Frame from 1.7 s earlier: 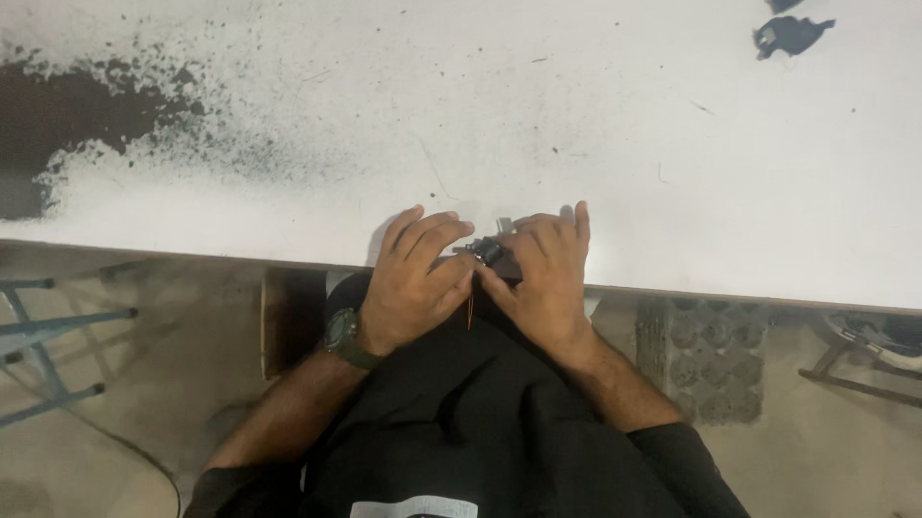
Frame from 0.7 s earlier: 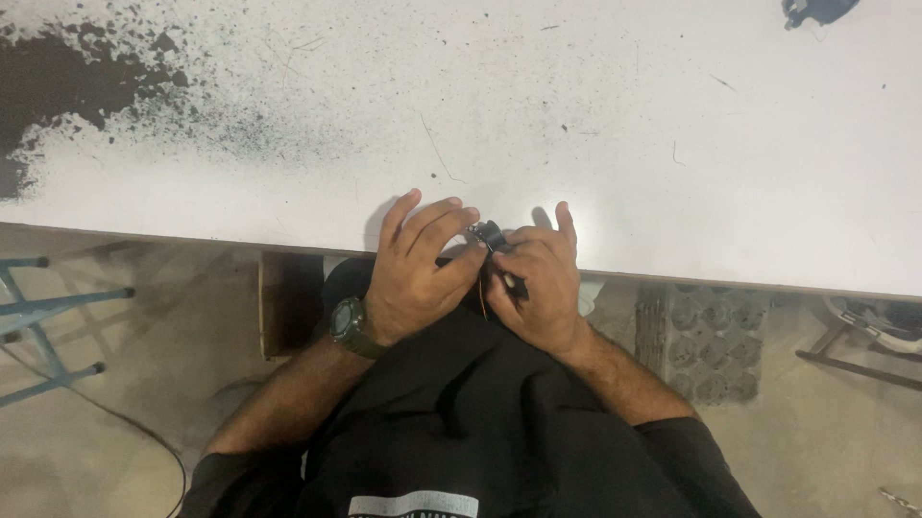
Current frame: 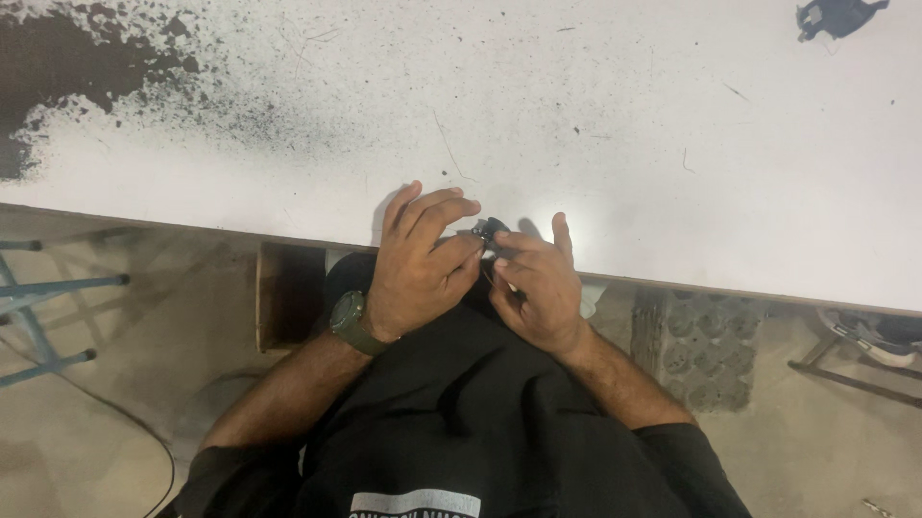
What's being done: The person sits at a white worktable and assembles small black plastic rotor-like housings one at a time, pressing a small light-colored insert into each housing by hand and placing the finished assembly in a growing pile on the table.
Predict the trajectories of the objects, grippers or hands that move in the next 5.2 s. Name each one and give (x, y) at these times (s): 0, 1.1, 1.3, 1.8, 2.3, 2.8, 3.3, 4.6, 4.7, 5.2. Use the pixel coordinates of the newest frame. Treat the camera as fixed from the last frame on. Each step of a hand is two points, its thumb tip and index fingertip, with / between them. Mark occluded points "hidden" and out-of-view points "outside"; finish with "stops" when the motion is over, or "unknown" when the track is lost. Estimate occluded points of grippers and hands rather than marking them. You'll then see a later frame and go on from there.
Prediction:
small blade with cream taped handle: (506, 281) (525, 214) (525, 216) (526, 214) (522, 216) (544, 232) (525, 269) (528, 206) (506, 197) (521, 219)
small black coil housing: (488, 235) (494, 236) (493, 237) (495, 236) (495, 239) (503, 229) (508, 229) (758, 29) stops
small black coil housing: hidden outside outside outside outside outside hidden (451, 208) (459, 214) (502, 240)
left hand: (474, 254)/(474, 250) (479, 255)/(477, 245) (477, 249)/(474, 243) (480, 248)/(480, 239) (485, 240)/(482, 231) (480, 244)/(473, 239) (489, 247)/(483, 238) (450, 225)/(443, 202) (451, 235)/(446, 216) (472, 255)/(482, 235)
right hand: (501, 269)/(502, 268) (497, 256)/(509, 227) (497, 257)/(510, 230) (497, 256)/(510, 229) (498, 259)/(509, 234) (519, 256)/(527, 239) (515, 259)/(519, 251) (511, 256)/(518, 218) (482, 259)/(494, 211) (490, 258)/(513, 233)

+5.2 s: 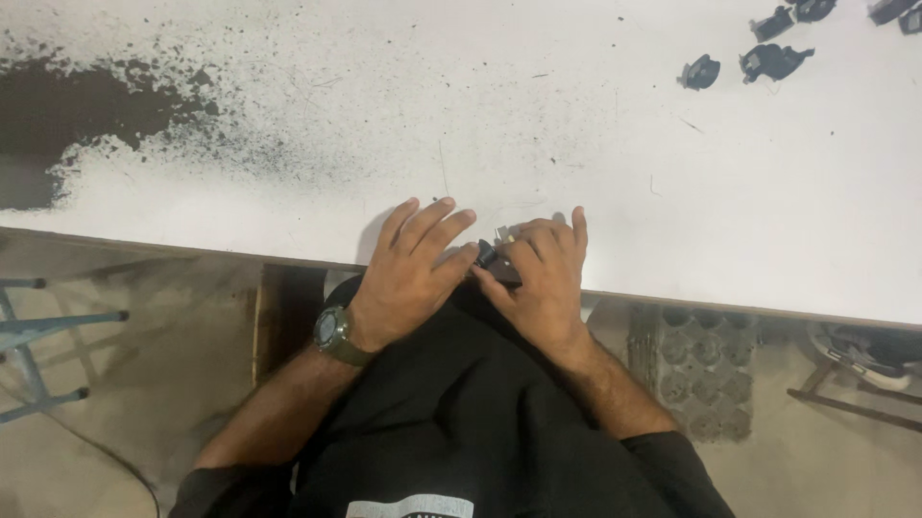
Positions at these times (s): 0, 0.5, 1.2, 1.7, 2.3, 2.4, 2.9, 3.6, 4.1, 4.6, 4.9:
small blade with cream taped handle: (506, 236) (501, 287) (497, 288) (495, 292) (494, 270) (505, 261) (507, 234) (502, 237) (500, 238) (500, 235) (511, 230)
left hand: (461, 268)/(469, 249) (464, 272)/(463, 262) (471, 271)/(467, 267) (463, 269)/(462, 261) (454, 261)/(451, 248) (454, 253)/(450, 237) (473, 246)/(467, 239) (450, 258)/(451, 255) (459, 256)/(458, 249) (463, 268)/(464, 259) (460, 249)/(455, 246)
right hand: (479, 272)/(498, 249) (497, 284)/(501, 273) (487, 283)/(493, 273) (489, 285)/(492, 282) (496, 272)/(490, 270) (507, 266)/(499, 261) (484, 274)/(496, 248) (478, 280)/(493, 253) (478, 282)/(491, 253) (477, 280)/(491, 250) (488, 273)/(498, 248)

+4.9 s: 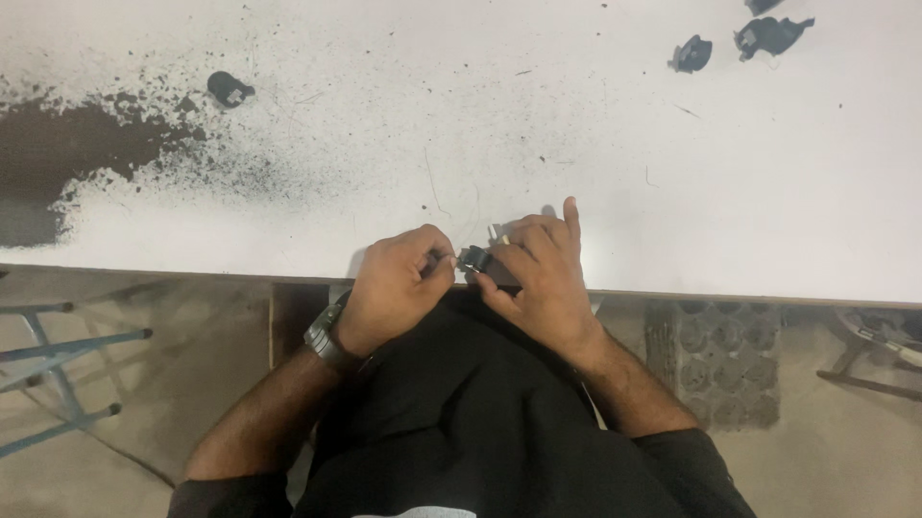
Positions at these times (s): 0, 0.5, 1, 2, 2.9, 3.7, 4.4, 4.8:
small blade with cream taped handle: (503, 236) (497, 289) (528, 254) (496, 220) (497, 285) stops
small black coil housing: (474, 259) (483, 255) (515, 228) (648, 119) stops
small black coil housing: (228, 89) (228, 89) (228, 89) (455, 249) (469, 251) stops
left hand: (451, 259)/(446, 257) (462, 266)/(450, 261) (475, 251)/(468, 241) (451, 262)/(452, 231) (459, 272)/(459, 259) (458, 265)/(455, 257) (465, 274)/(462, 266) (459, 264)/(456, 256)
right hand: (482, 281)/(491, 255) (489, 286)/(491, 272) (527, 251)/(526, 237) (476, 269)/(482, 235) (488, 282)/(494, 263) (486, 280)/(487, 267) stops

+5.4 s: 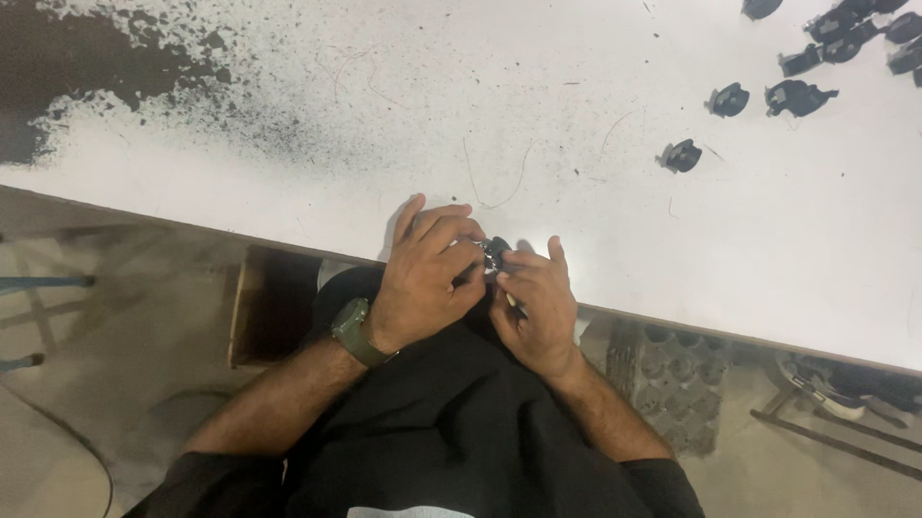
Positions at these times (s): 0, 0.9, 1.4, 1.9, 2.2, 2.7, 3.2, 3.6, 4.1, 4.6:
small blade with cream taped handle: (509, 296) (525, 241) (522, 251) (524, 248) (530, 304) (513, 304) (713, 218) (613, 229) (619, 243) (520, 283)
small black coil housing: (494, 253) (492, 263) (488, 269) (492, 270) (498, 266) (500, 266) (721, 161) stops
round black multi-pole stator: hidden (134, 43) (134, 43) (134, 43) (134, 43) (134, 43) (134, 43) (164, 35) (456, 189) (487, 252)
left hand: (474, 270)/(473, 266) (474, 268)/(473, 260) (474, 282)/(474, 275) (480, 269)/(474, 265) (485, 271)/(476, 265) (483, 275)/(478, 268) (342, 131)/(327, 101) (218, 61)/(120, 16) (461, 226)/(473, 126) (471, 277)/(507, 251)
right hand: (500, 284)/(502, 281) (498, 282)/(510, 253) (491, 289)/(512, 265) (495, 288)/(513, 262) (511, 293)/(519, 276) (501, 295)/(510, 284) (697, 221)/(718, 217) (612, 239)/(624, 224) (613, 249)/(630, 232) (518, 289)/(531, 274)

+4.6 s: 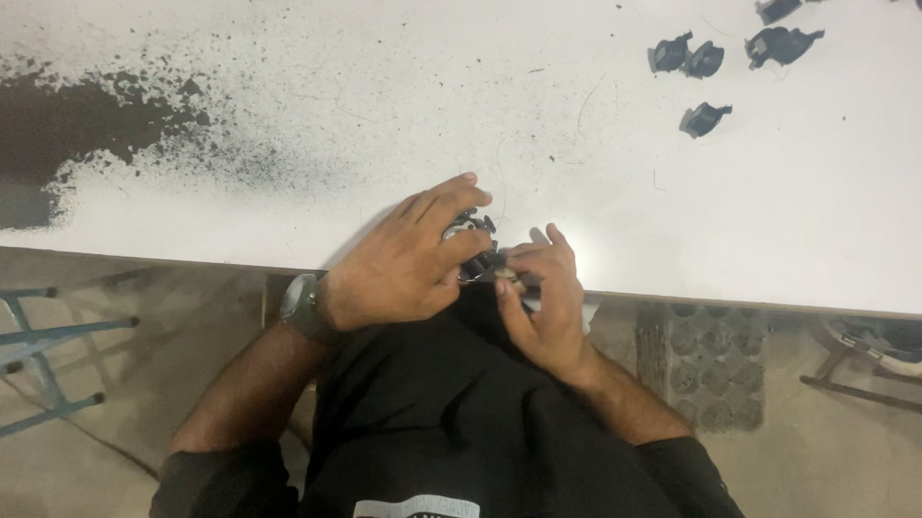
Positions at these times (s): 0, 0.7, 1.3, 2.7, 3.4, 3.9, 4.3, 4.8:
small blade with cream taped handle: (504, 270) (488, 222) (490, 274) (484, 270) (491, 259) stops
round black multi-pole stator: (467, 245) (462, 244) (453, 252) (451, 248) (446, 255) stops
left hand: (453, 271)/(483, 240) (458, 264)/(457, 230) (451, 255)/(450, 241) (449, 253)/(442, 249) (431, 242)/(430, 231) (434, 244)/(435, 228) (442, 264)/(442, 245) (441, 261)/(440, 245)
right hand: (505, 277)/(513, 260) (491, 238)/(495, 219) (479, 270)/(485, 254) (475, 262)/(474, 252) (479, 256)/(485, 242) (478, 256)/(481, 244) stops

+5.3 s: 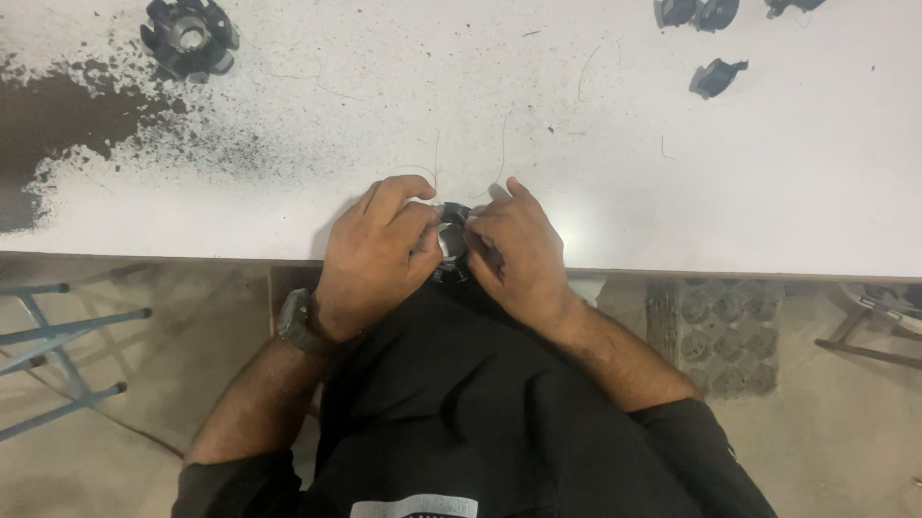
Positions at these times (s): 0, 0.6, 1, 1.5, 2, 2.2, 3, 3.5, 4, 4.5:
small blade with cream taped handle: (486, 242) (485, 240) (480, 252) (475, 250) (475, 248) (484, 239) (572, 180) (509, 215) (480, 226) (480, 220)
round black multi-pole stator: (449, 240) (450, 242) (448, 241) (450, 243) (456, 238) (459, 231) (662, 94) stops
round black multi-pole stator: (190, 37) (190, 37) (190, 37) hidden hidden hidden (377, 133) (442, 204) stops
left hand: (430, 231)/(429, 220) (434, 228)/(434, 215) (430, 230)/(426, 219) (429, 241)/(425, 226) (429, 238)/(423, 219) (424, 235)/(419, 219) (418, 173)/(376, 52) (451, 217)/(448, 186) (439, 213)/(437, 198) (443, 206)/(436, 199)
right hand: (470, 237)/(471, 225) (469, 242)/(473, 225) (467, 247)/(468, 237) (466, 244)/(463, 236) (465, 242)/(460, 234) (476, 230)/(473, 223) (573, 188)/(584, 173) (506, 220)/(515, 201) (471, 224)/(472, 206) (473, 220)/(473, 206)

